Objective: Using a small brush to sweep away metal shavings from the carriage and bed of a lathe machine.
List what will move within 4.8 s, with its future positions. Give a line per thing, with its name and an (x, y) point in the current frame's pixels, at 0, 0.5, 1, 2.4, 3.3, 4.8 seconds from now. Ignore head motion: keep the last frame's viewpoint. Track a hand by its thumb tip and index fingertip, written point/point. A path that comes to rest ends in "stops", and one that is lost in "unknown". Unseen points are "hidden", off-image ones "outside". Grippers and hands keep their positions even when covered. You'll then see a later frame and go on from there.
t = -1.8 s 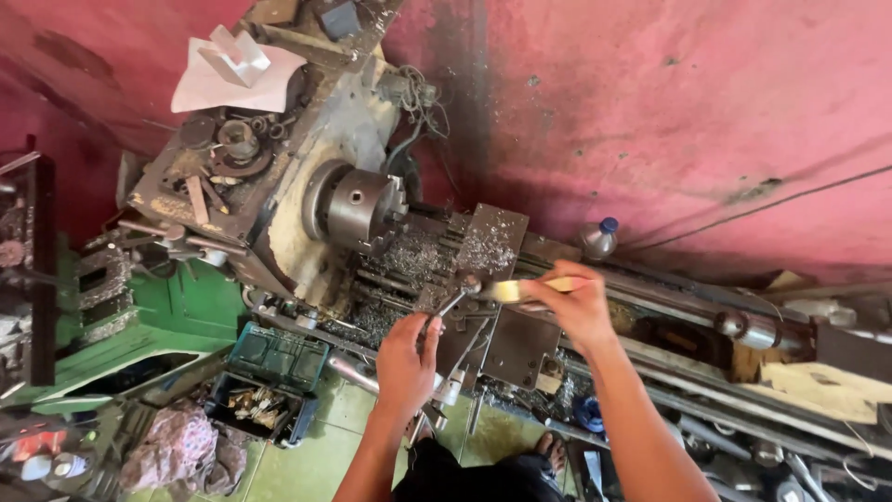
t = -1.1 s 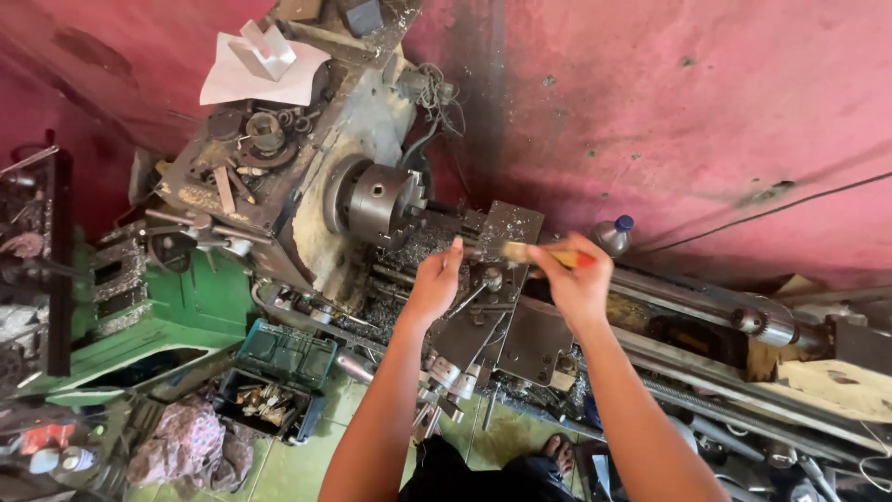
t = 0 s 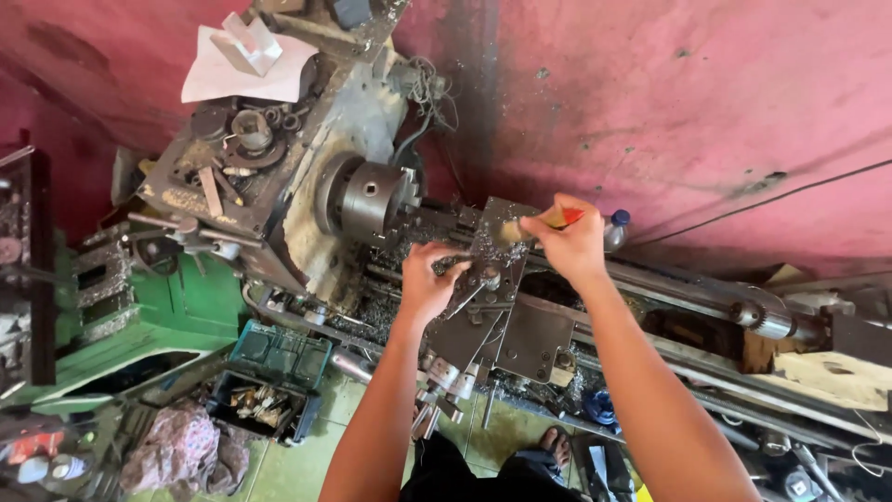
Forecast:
small paintbrush with red-tipped wooden handle: (541, 224) (550, 266) (549, 299) (566, 294) (523, 323) (494, 222)
small dark metal part: (446, 265) (450, 285) (457, 284) (489, 340) (456, 340) (457, 342)
left hand: (472, 267)/(467, 258) (468, 289)/(466, 275) (476, 283)/(469, 280) (507, 336)/(504, 316) (474, 344)/(467, 304) (493, 341)/(470, 347)
right hand: (522, 222)/(541, 230) (534, 262)/(562, 277) (526, 292)/(546, 309) (549, 286)/(577, 308) (505, 315)/(520, 331) (495, 239)/(482, 224)

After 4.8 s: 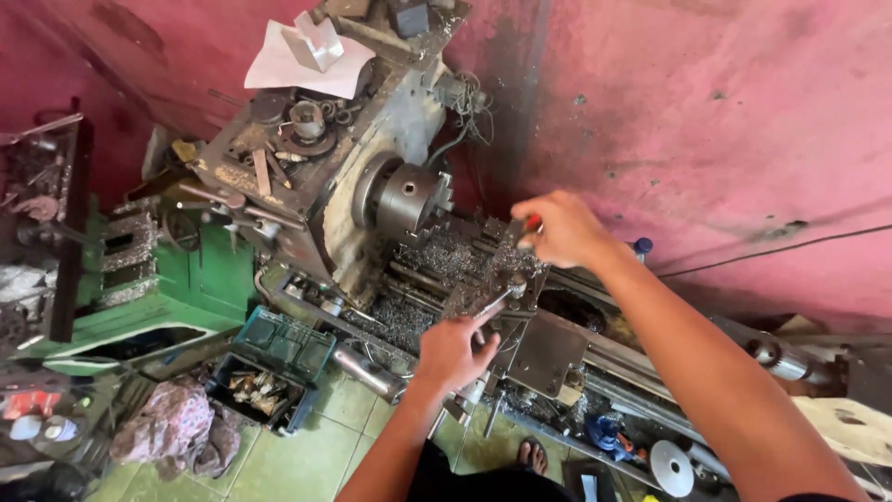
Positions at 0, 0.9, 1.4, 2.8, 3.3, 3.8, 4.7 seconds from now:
small paintbrush with red-tipped wooden handle: (525, 227) (578, 283) (565, 270) (573, 290) (584, 307) stops
small dark metal part: (477, 339) (469, 328) (472, 328) (464, 336) (466, 344) (467, 347) (450, 340)
left hand: (512, 342)/(488, 345) (489, 330)/(481, 297) (490, 330)/(488, 305) (481, 339)/(486, 321) (480, 345)/(487, 307) (480, 348)/(490, 306) (464, 342)/(466, 319)
right hand: (524, 243)/(514, 228) (565, 280)/(581, 288) (542, 265)/(566, 281) (562, 285)/(571, 295) (568, 298)/(591, 323) (566, 304)/(591, 324) (570, 303)/(583, 313)

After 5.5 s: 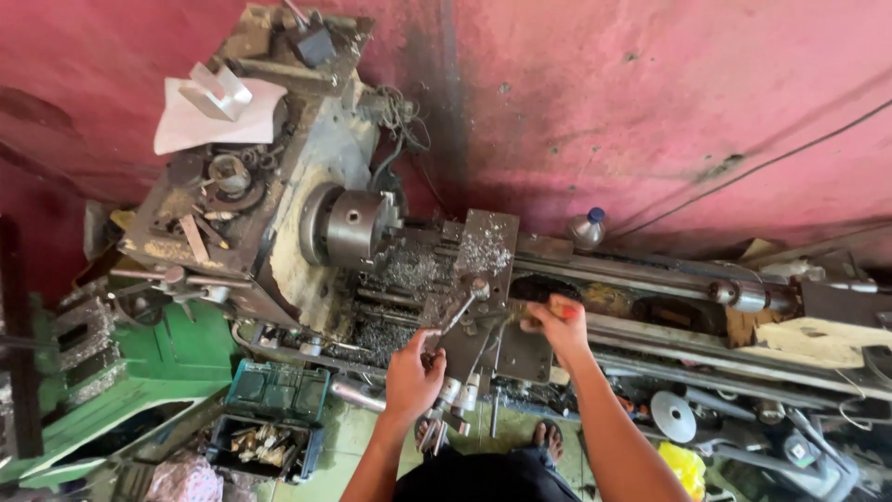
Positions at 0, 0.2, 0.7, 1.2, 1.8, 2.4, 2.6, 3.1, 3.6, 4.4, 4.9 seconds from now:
small paintbrush with red-tipped wooden handle: (544, 311) (549, 307) (523, 342) (526, 356) (532, 350) (550, 343) (535, 347) (550, 320) (556, 328) (551, 311) (539, 370)
small dark metal part: (428, 358) (430, 356) (435, 350) (435, 355) (473, 387) hidden hidden hidden hidden hidden hidden
left hand: (441, 355)/(440, 333) (442, 352)/(441, 331) (446, 350)/(443, 331) (448, 354)/(448, 341) (497, 384)/(490, 359) (525, 388)/(488, 346) (530, 391)/(501, 376) (523, 395)/(495, 364) (547, 390)/(525, 362) (528, 405)/(491, 357) (513, 418)/(494, 386)
right hand: (530, 304)/(558, 316) (537, 301)/(558, 314) (513, 338)/(519, 350) (511, 346)/(517, 342) (522, 348)/(519, 353) (536, 339)/(540, 343) (522, 344)/(527, 352) (537, 316)/(551, 334) (538, 316)/(554, 330) (537, 307)/(559, 324) (529, 366)/(535, 376)

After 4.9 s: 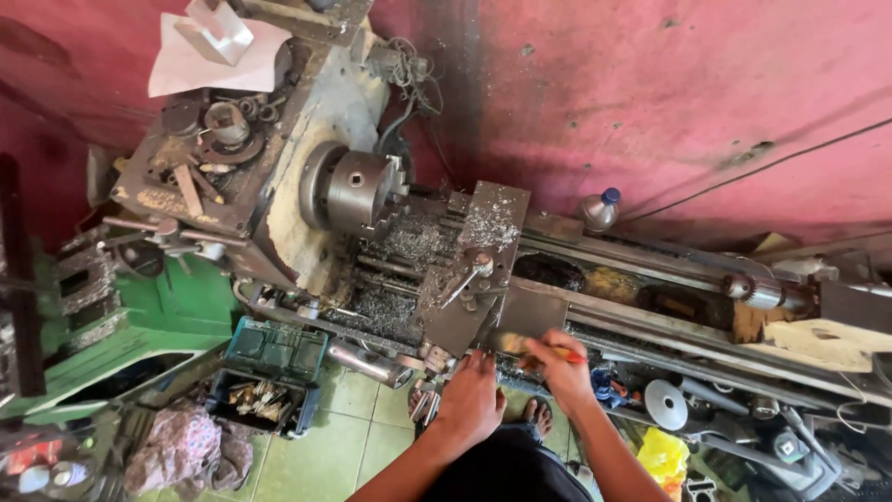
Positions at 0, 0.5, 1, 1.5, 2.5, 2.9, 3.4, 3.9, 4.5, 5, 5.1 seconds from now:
small paintbrush with red-tipped wooden handle: (538, 349) (529, 310) (555, 285) (552, 295) (559, 291) (575, 284) (582, 291) (605, 271) (594, 284) (587, 289) (557, 295)
left hand: (507, 394)/(490, 361) (525, 398)/(511, 349) (539, 394)/(512, 338) (521, 405)/(514, 362) (585, 389)/(586, 345) (539, 375)/(559, 346) (562, 380)/(552, 361) (586, 363)/(569, 335) (554, 355)/(537, 309) (575, 433)/(593, 402) (568, 409)/(576, 387)
right hand: (527, 344)/(533, 354) (514, 306)/(526, 317) (546, 277)/(563, 298) (538, 289)/(565, 304) (543, 291)/(570, 295) (564, 279)/(579, 294) (581, 291)/(587, 297) (598, 264)/(610, 285) (578, 277)/(606, 296) (577, 284)/(594, 296) (549, 300)/(556, 305)

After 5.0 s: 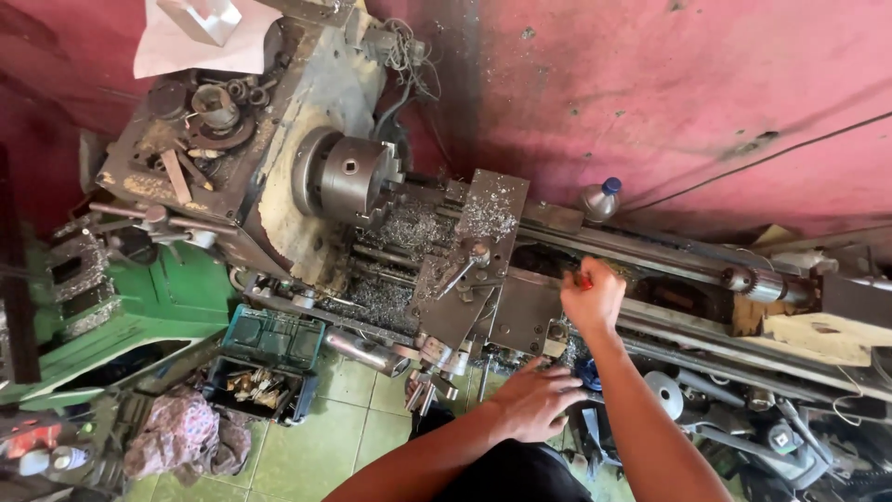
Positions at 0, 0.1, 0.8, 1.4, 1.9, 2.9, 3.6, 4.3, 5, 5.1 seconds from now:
small paintbrush with red-tipped wooden handle: (581, 280) (551, 287) (545, 271) (559, 258) (539, 287) (555, 303) (524, 310) (555, 269) (552, 247) (557, 241)
left hand: (568, 425)/(586, 393) (561, 401)/(569, 379) (553, 396)/(560, 345) (552, 417)/(563, 373) (524, 395)/(511, 341) (485, 405)/(502, 378) (500, 410)/(515, 384) (523, 403)/(526, 381) (556, 371)/(543, 328) (553, 348)/(519, 303)
right hand: (571, 275)/(588, 288) (543, 291)/(549, 297) (534, 264)/(561, 279) (545, 251)/(572, 272) (528, 287)/(555, 291) (549, 301)/(568, 320) (508, 318)/(524, 323) (539, 267)/(562, 282) (537, 239)/(557, 255) (542, 236)/(557, 246)

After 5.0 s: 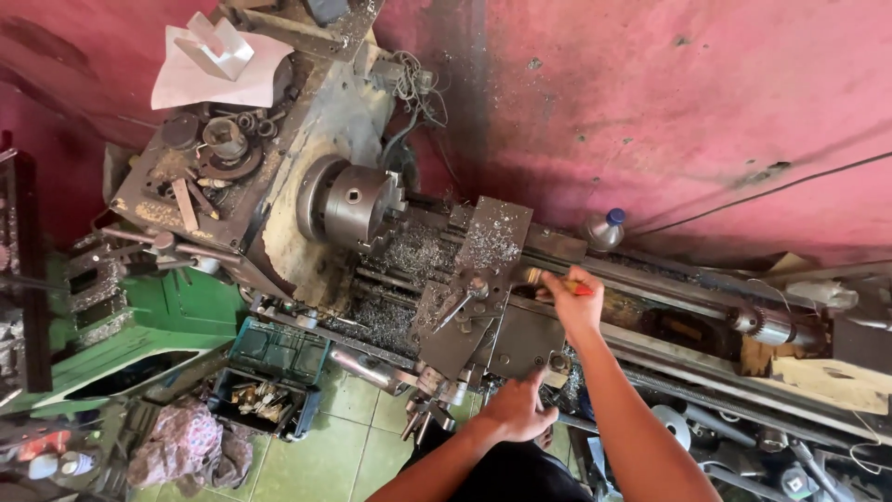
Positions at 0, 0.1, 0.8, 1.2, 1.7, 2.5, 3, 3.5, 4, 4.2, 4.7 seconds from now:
small paintbrush with red-tipped wooden handle: (557, 283) (563, 277) (557, 289) (548, 296) (551, 316) (551, 310) (558, 323) (566, 338) (562, 319) (522, 356) (519, 370)
small dark metal part: hidden hidden hidden hidden hidden hidden (546, 428) (523, 420) (489, 417) (485, 420) (409, 347)
left hand: (557, 411)/(546, 365) (555, 387)/(522, 338) (560, 388)/(530, 340) (555, 395)/(540, 349) (555, 407)/(541, 371) (555, 419)/(564, 387) (560, 436)/(559, 434) (540, 430)/(545, 424) (511, 423)/(521, 416) (508, 428)/(515, 420) (425, 347)/(420, 314)
right hand: (543, 273)/(562, 291) (548, 271)/(562, 282) (540, 288)/(553, 294) (546, 300)/(569, 298) (552, 319)/(568, 320) (535, 304)/(550, 318) (555, 324)/(568, 330) (554, 333)/(571, 350) (547, 310)/(574, 334) (502, 351)/(531, 366) (503, 363)/(520, 382)

